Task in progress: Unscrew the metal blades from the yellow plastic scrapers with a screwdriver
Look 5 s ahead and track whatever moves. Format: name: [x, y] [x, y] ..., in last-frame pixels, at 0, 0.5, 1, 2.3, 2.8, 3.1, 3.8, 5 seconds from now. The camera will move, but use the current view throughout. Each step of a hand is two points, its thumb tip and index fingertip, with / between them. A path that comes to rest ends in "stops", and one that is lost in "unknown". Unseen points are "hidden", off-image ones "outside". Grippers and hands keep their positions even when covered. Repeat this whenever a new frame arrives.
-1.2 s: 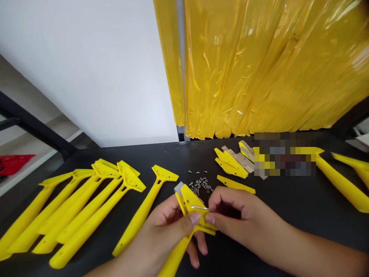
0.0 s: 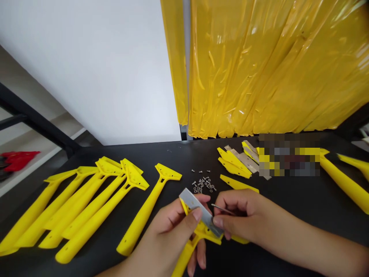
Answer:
yellow plastic scraper handle: [187, 251] [188, 248] [188, 252] [188, 252] [175, 235] [174, 234] [188, 258] [188, 262]
yellow blade cover plate: [240, 239] hidden hidden hidden [235, 232] [228, 231] [216, 225] [209, 225]
metal scraper blade: [201, 212] [203, 213] [203, 213] [202, 210] [190, 196] [190, 196] [212, 234] [217, 223]
small red and black screwdriver: [235, 214] [233, 216] [232, 218] [231, 224] [247, 231] [243, 229] [225, 209] [225, 208]
left hand: [203, 203]/[206, 198] [202, 204]/[204, 200] [205, 207]/[206, 203] [211, 212]/[207, 224] [192, 194]/[190, 209] [193, 194]/[190, 208] [211, 225]/[213, 233] [213, 229]/[212, 226]
right hand: [208, 221]/[220, 229] [211, 224]/[229, 226] [209, 223]/[222, 233] [211, 229]/[223, 237] [247, 244]/[237, 231] [233, 238]/[243, 242] [206, 211]/[221, 223] [205, 216]/[214, 217]

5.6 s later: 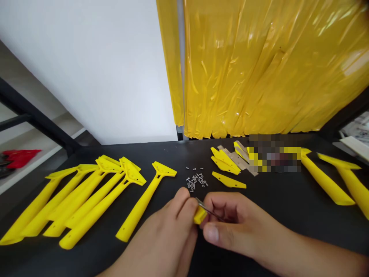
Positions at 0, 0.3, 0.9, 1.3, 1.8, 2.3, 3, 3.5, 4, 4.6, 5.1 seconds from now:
yellow plastic scraper handle: [181, 238] [182, 235] [183, 229] [184, 227] [168, 210] [167, 208] [167, 210] [169, 210] [171, 218] [168, 214] [177, 223]
yellow blade cover plate: [199, 216] [196, 208] [191, 196] [190, 196] [172, 179] [172, 178] [173, 179] [174, 179] [177, 184] [174, 181] [186, 191]
metal scraper blade: [203, 205] [199, 194] [193, 185] [191, 185] [172, 171] [172, 171] [173, 171] [175, 172] [177, 176] [174, 173] [186, 182]
small red and black screwdriver: [222, 219] [218, 204] [223, 191] [218, 189] [220, 189] [221, 188] [219, 190] [221, 186] [225, 192] [218, 223] [224, 194]
left hand: [188, 224]/[201, 217] [184, 222]/[198, 207] [196, 193]/[201, 209] [194, 192]/[195, 215] [181, 178]/[178, 197] [181, 178]/[176, 197] [181, 180]/[176, 197] [181, 181]/[178, 199] [183, 184]/[184, 201] [180, 183]/[181, 199] [187, 190]/[190, 213]
right hand: [197, 243]/[211, 231] [203, 217]/[217, 218] [207, 200]/[220, 206] [204, 198]/[215, 209] [224, 167]/[210, 163] [218, 185]/[206, 183] [217, 184]/[207, 183] [211, 186]/[210, 189] [202, 187]/[199, 197] [212, 225]/[208, 226] [205, 190]/[211, 188]

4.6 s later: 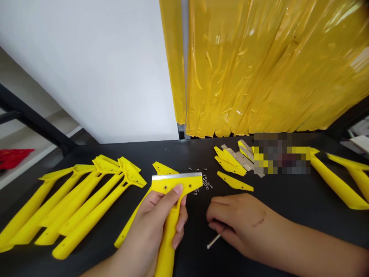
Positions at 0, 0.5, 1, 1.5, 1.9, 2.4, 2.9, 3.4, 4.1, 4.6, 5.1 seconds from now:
yellow plastic scraper handle: [171, 222] [181, 234] [179, 230] [178, 230] [168, 222] [167, 217] stops
yellow blade cover plate: [177, 185] [190, 196] [185, 191] [185, 190] [174, 182] stops
metal scraper blade: [177, 176] [190, 186] [186, 181] [185, 181] [174, 174] stops
small red and black screwdriver: [225, 229] [234, 199] [228, 200] [227, 201] [239, 181] [253, 158] [240, 174] [240, 176] [244, 173] [244, 174] [244, 177]
left hand: [184, 187]/[185, 205] [191, 195]/[195, 221] [192, 192]/[191, 211] [191, 189]/[193, 214] [180, 183]/[180, 203] stops
right hand: [218, 232]/[214, 233] [213, 196]/[218, 193] [215, 201]/[212, 196] [213, 198]/[209, 197] [225, 170]/[218, 166] [238, 158]/[242, 159] [226, 175]/[233, 186] [227, 175]/[233, 184] [231, 171]/[236, 182] [231, 175]/[237, 183] [231, 177]/[236, 187]

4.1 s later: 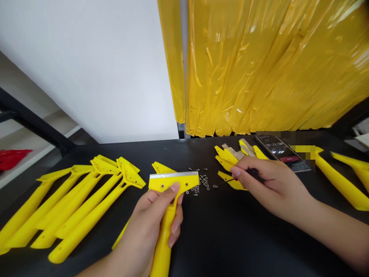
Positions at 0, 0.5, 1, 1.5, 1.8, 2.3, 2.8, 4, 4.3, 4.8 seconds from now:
yellow plastic scraper handle: [167, 221] [168, 220] [168, 220] [168, 221] [168, 221] [168, 222] [168, 222] [181, 236] [181, 235] [182, 242]
yellow blade cover plate: [174, 182] [174, 182] [175, 182] [174, 182] [175, 182] [175, 182] [175, 183] [193, 200] [193, 200] [193, 203]
metal scraper blade: [174, 174] [174, 174] [175, 174] [174, 174] [175, 174] [175, 174] [175, 176] [194, 192] stops
small red and black screwdriver: [247, 173] [247, 175] [247, 177] [248, 178] [249, 178] [250, 179] [249, 175] [251, 189] [251, 198] [246, 225]
small silver screw: [215, 186] [215, 186] [215, 185] [216, 186] [216, 187] [216, 187] [217, 187] [204, 203] [203, 203] [205, 208]
left hand: [180, 183]/[181, 204] [180, 184]/[181, 204] [181, 184]/[181, 204] [182, 183]/[181, 203] [181, 183]/[180, 203] [182, 184]/[181, 204] [182, 184]/[182, 205] [193, 197]/[194, 221] [194, 197]/[193, 221] [200, 200]/[187, 244]
right hand: [233, 171]/[238, 183] [233, 176]/[239, 184] [233, 178]/[239, 188] [237, 176]/[245, 188] [239, 178]/[245, 188] [241, 176]/[247, 187] [243, 167]/[246, 181] [249, 181]/[245, 191] [252, 197]/[249, 203] [252, 237]/[255, 252]

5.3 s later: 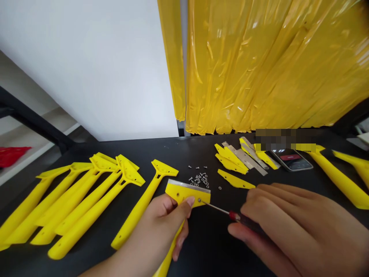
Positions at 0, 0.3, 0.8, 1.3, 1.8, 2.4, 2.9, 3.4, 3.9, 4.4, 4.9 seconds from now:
yellow plastic scraper handle: [177, 235] [177, 232] [178, 232] [177, 232] [176, 231] [176, 231] [177, 232] [175, 232] [175, 232] [173, 229] [175, 214]
yellow blade cover plate: [188, 195] [187, 194] [187, 194] [186, 193] [185, 193] [185, 193] [186, 194] [185, 192] [186, 192] [183, 189] [189, 183]
metal scraper blade: [189, 186] [188, 185] [188, 185] [187, 185] [187, 184] [187, 184] [188, 185] [187, 184] [188, 184] [184, 181] [190, 174]
small red and black screwdriver: [239, 219] [238, 209] [238, 214] [238, 206] [237, 206] [237, 201] [237, 206] [235, 206] [236, 206] [236, 205] hidden
small silver screw: [199, 200] [198, 199] [199, 199] [198, 198] [198, 197] [197, 198] [198, 198] [197, 197] [199, 197] [194, 193] [200, 187]
left hand: [196, 194]/[186, 219] [194, 192]/[186, 216] [194, 194]/[188, 216] [192, 193]/[187, 219] [192, 194]/[187, 217] [193, 193]/[186, 217] [194, 194]/[186, 218] [193, 194]/[181, 227] [195, 194]/[181, 230] [189, 191]/[178, 230] [181, 182]/[190, 196]
right hand: [239, 214]/[245, 226] [238, 210]/[249, 222] [236, 215]/[246, 228] [239, 209]/[245, 219] [241, 208]/[240, 211] [239, 207]/[238, 207] [234, 209]/[253, 223] [238, 208]/[246, 223] [235, 211]/[244, 221] [234, 208]/[249, 227] unknown

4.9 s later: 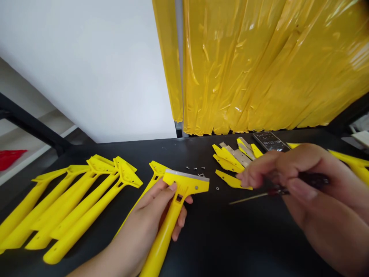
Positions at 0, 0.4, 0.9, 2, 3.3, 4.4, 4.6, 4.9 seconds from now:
yellow plastic scraper handle: [172, 215] [170, 210] [188, 238] [174, 225] [167, 208] [171, 210] [172, 212] [182, 226]
yellow blade cover plate: [186, 184] [185, 178] [211, 209] [195, 189] [182, 174] [185, 178] [187, 180] [202, 199]
metal scraper blade: [187, 175] [186, 170] [214, 197] [197, 178] [183, 166] [187, 170] [189, 173] [205, 191]
small red and black screwdriver: hidden hidden hidden hidden [224, 187] [234, 194] [239, 193] [254, 188]
small silver screw: [197, 188] [196, 183] [222, 218] [207, 195] [193, 178] [195, 182] [197, 185] [211, 207]
small silver screw: hidden hidden hidden hidden [190, 194] [206, 200] [208, 200] [201, 201]
left hand: [178, 183]/[187, 197] [178, 179]/[185, 188] [202, 206]/[207, 222] [186, 191]/[188, 196] [173, 177]/[172, 185] [180, 181]/[179, 186] [183, 181]/[182, 188] [192, 191]/[197, 200]

